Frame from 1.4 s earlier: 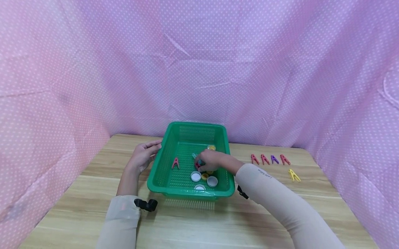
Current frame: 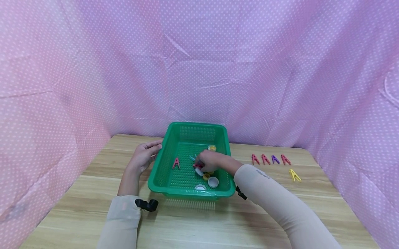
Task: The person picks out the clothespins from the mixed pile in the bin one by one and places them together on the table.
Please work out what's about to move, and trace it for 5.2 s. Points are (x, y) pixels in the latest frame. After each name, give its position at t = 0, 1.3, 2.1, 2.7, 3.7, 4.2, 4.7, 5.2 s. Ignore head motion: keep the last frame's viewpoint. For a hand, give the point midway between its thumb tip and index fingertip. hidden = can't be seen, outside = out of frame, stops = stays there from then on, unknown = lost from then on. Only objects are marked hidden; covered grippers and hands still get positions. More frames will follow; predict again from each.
red clothespin: (198, 166) (206, 151) (246, 144) (270, 151) (282, 171) stops
right hand: (195, 170) (204, 154) (243, 148) (268, 155) (280, 175) stops

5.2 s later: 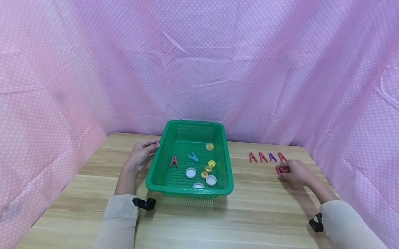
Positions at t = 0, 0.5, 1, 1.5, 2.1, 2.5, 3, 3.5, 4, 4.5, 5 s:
light blue clothespin: (193, 157) (193, 157) (193, 157) (193, 157) (193, 157) (193, 158) (194, 159) (194, 162) stops
right hand: (279, 173) (268, 153) (235, 144) (211, 143) (197, 155) (192, 163) (191, 164) (191, 163) (195, 164) (197, 165) (193, 165)

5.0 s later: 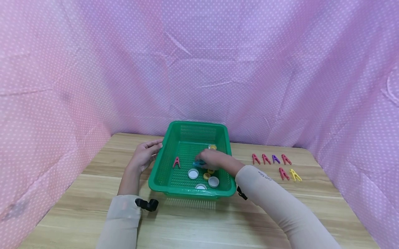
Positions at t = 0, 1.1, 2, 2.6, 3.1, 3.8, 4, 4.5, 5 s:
light blue clothespin: (199, 164) (196, 159) (212, 143) (237, 140) (254, 148) (266, 164) (268, 168) (271, 173) (270, 174)
right hand: (196, 167) (194, 161) (211, 145) (236, 143) (252, 150) (266, 166) (267, 170) (268, 177) (269, 176)

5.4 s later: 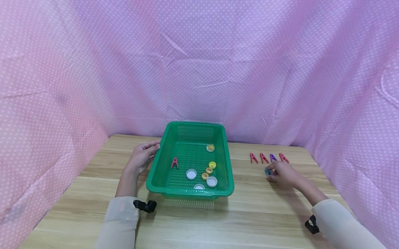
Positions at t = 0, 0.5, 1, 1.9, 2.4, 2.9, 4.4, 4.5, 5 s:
right hand: (267, 176) (265, 171) (254, 141) (210, 120) (191, 127) (178, 138) (174, 164) (174, 165) (174, 167)

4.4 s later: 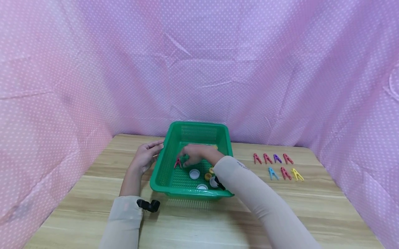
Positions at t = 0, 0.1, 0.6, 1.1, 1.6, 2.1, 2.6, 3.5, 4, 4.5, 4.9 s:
red clothespin: (178, 163) (178, 163) (180, 163) (183, 162) (185, 161) (184, 162) (183, 160) (188, 142) (202, 136) (222, 136) (239, 138)
right hand: (177, 164) (177, 165) (177, 167) (182, 166) (183, 165) (183, 164) (178, 163) (186, 143) (199, 140) (219, 141) (236, 142)

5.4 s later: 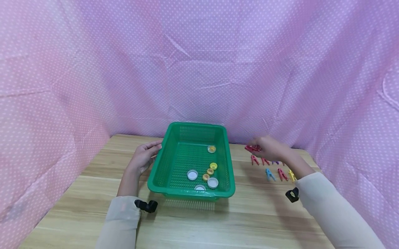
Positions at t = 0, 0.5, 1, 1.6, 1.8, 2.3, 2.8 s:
red clothespin: (252, 149) (256, 161) (256, 171) (257, 175) (258, 175) stops
right hand: (249, 152) (253, 165) (253, 174) stops

